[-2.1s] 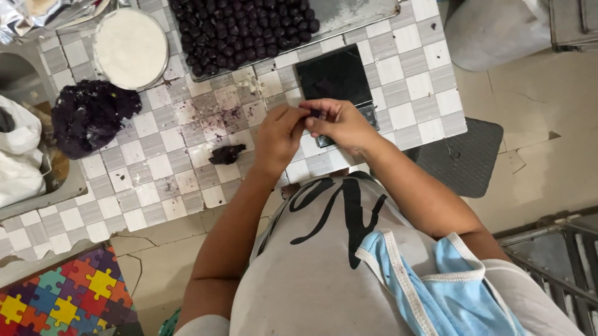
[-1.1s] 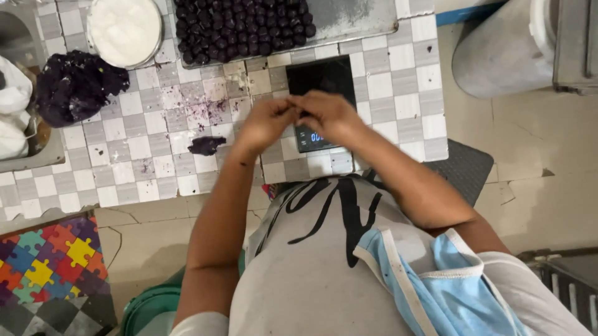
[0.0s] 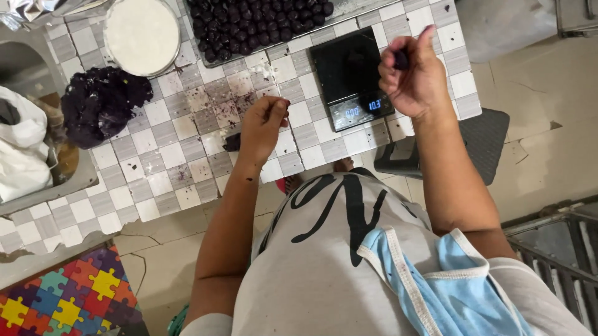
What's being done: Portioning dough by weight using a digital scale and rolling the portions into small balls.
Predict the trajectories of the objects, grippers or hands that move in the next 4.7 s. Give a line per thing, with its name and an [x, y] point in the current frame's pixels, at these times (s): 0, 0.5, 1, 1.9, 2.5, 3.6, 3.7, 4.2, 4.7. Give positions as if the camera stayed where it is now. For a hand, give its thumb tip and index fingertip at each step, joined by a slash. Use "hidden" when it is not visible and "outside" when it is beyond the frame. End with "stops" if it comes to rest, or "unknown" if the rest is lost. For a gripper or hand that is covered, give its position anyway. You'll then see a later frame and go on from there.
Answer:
small purple dough ball: [400, 60] [361, 80] [356, 47] [354, 73] hidden hidden hidden hidden hidden
left hand: [282, 104]/[289, 107] [289, 120]/[293, 118] [285, 122]/[287, 123] [315, 113]/[317, 110] [298, 121]/[302, 119] [295, 114]/[298, 126] [299, 115]/[300, 120] [240, 121]/[242, 117] [243, 137]/[247, 131]
right hand: [439, 27]/[403, 57] [354, 70]/[347, 55] [336, 67]/[339, 44] [341, 97]/[338, 76] [336, 114]/[333, 111] [296, 126]/[292, 107] [295, 140]/[295, 107] [373, 55]/[364, 48] [336, 77]/[329, 46]

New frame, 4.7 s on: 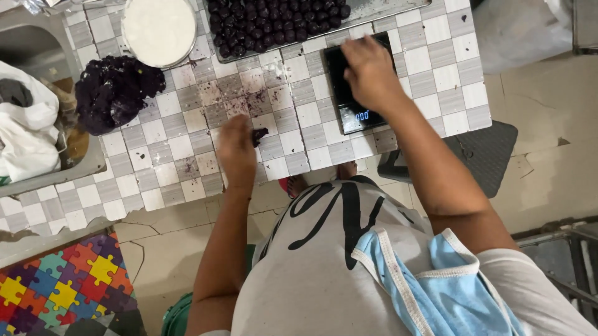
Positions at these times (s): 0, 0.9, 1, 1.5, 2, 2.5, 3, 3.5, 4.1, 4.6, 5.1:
purple dough strip: [258, 135] [258, 135] [258, 135] [258, 135] [258, 135] [258, 135] [255, 122] [248, 111] [238, 98] [249, 95] [252, 92]
small purple dough ball: [375, 53] [375, 53] [375, 53] [375, 53] [339, 89] hidden hidden hidden hidden hidden hidden
left hand: [253, 133]/[258, 128] [315, 151]/[332, 76] [306, 59]/[369, 28] [266, 67]/[293, 28] [248, 89]/[284, 60] [304, 76]/[340, 33] [265, 92]/[228, 68] [267, 90]/[232, 64] [179, 15]/outside [259, 99]/[237, 82] [255, 90]/[233, 76]
right hand: [349, 81]/[345, 49] [376, 61]/[359, 54] [405, 50]/[376, 57] outside/[386, 4] [331, 136]/[313, 124] [386, 69]/[362, 4] outside [368, 106]/[383, 71] [368, 122]/[387, 92] [349, 115]/[362, 87] [343, 126]/[355, 94]

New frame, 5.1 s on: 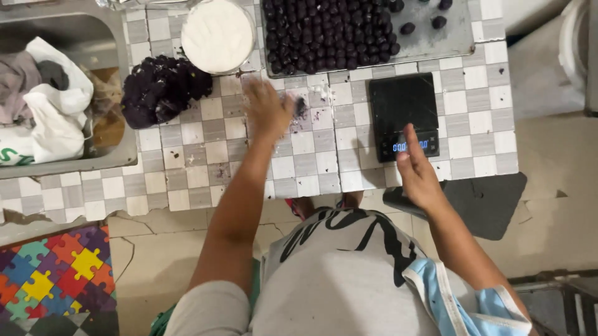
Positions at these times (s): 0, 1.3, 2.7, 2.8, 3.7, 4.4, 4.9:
purple dough strip: [299, 107] [354, 143] [382, 141] [383, 141] [368, 147] [252, 116] [286, 120]
left hand: [298, 105]/[277, 89] [289, 108]/[255, 91] [312, 125]/[292, 100] [315, 147]/[295, 127] [311, 143]/[297, 124] [277, 182]/[254, 161] [305, 155]/[277, 129]
right hand: [393, 153]/[405, 123] [347, 153]/[346, 132] [371, 154]/[371, 134] [369, 153]/[369, 133] [357, 156]/[354, 138] [275, 135]/[262, 120] [327, 145]/[320, 116]

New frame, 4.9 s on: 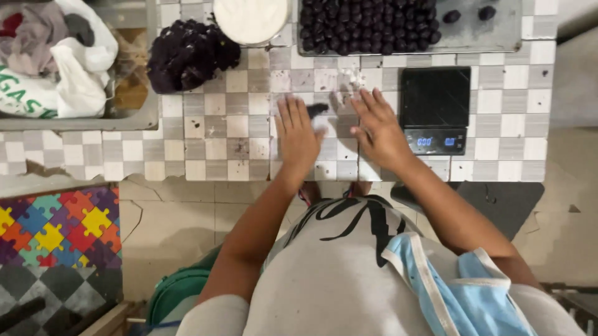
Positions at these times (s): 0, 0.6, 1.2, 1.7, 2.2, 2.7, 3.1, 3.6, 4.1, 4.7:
purple dough strip: [316, 110] [330, 119] [397, 133] [397, 142] [359, 135] [348, 133] [354, 135] [362, 138] stops
small purple dough ball: hidden hidden hidden [459, 111] [459, 111] [459, 111] [435, 107] [463, 106] [445, 96] [452, 99]
left hand: [329, 148]/[304, 118] [326, 122]/[320, 110] [391, 132]/[394, 125] [400, 146]/[380, 112] [363, 135]/[360, 116] [349, 137]/[355, 125] [427, 134]/[420, 107] [425, 121]/[418, 122] [419, 125]/[415, 125] [435, 103]/[432, 104]
right hand: [354, 140]/[351, 111] [386, 155]/[390, 123] [414, 126]/[415, 116] [394, 171]/[389, 128] [489, 121]/[491, 119] [528, 96]/[493, 131] [440, 115]/[443, 96] [465, 101]/[473, 90] [442, 120]/[448, 107] [502, 101]/[501, 108]

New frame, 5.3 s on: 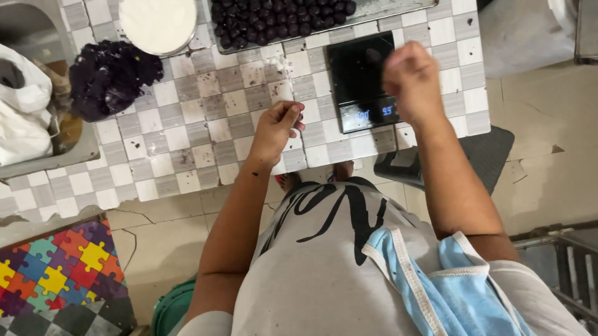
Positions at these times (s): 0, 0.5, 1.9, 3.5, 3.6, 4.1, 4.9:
left hand: [297, 108]/[303, 112] [317, 123]/[316, 128] [319, 119]/[320, 122] [313, 81]/[354, 43] [307, 60]/[363, 40] [262, 80]/[282, 48] [316, 76]/[368, 51]
right hand: [374, 73]/[382, 62] [309, 134]/[311, 117] [320, 131]/[318, 117] [304, 111]/[328, 62] [307, 76]/[345, 37] [409, 5]/[392, 7] [311, 136]/[322, 82]

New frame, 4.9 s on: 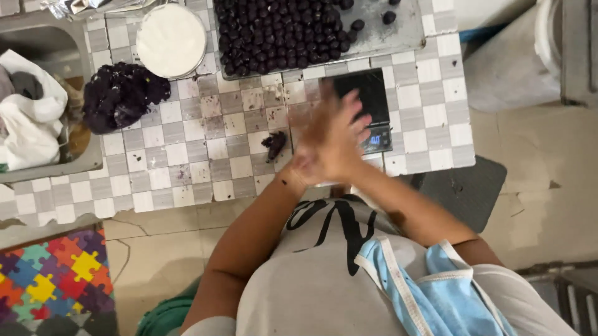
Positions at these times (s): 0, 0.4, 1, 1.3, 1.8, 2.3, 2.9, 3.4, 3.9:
purple dough strip: [274, 145] hidden hidden hidden [299, 137] [288, 141] [299, 138] [307, 137] hidden
small purple dough piece: hidden hidden hidden hidden hidden [361, 112] [351, 93] stops
small purple dough piece: hidden hidden hidden hidden hidden hidden hidden [423, 113] [383, 102]
left hand: [302, 110]/[350, 90] [307, 114]/[295, 80] [276, 100]/[243, 85] [270, 99]/[240, 84] [298, 142]/[296, 132] [289, 146]/[291, 134] [302, 154]/[295, 123] [309, 128]/[315, 129] [383, 118]/[370, 105]
right hand: [295, 164]/[307, 116] [370, 106]/[331, 97] [401, 100]/[417, 65] [382, 118]/[391, 87] [295, 150]/[293, 120] [344, 106]/[346, 98] [308, 157]/[300, 145] [442, 83]/[418, 116] [385, 94]/[379, 86]

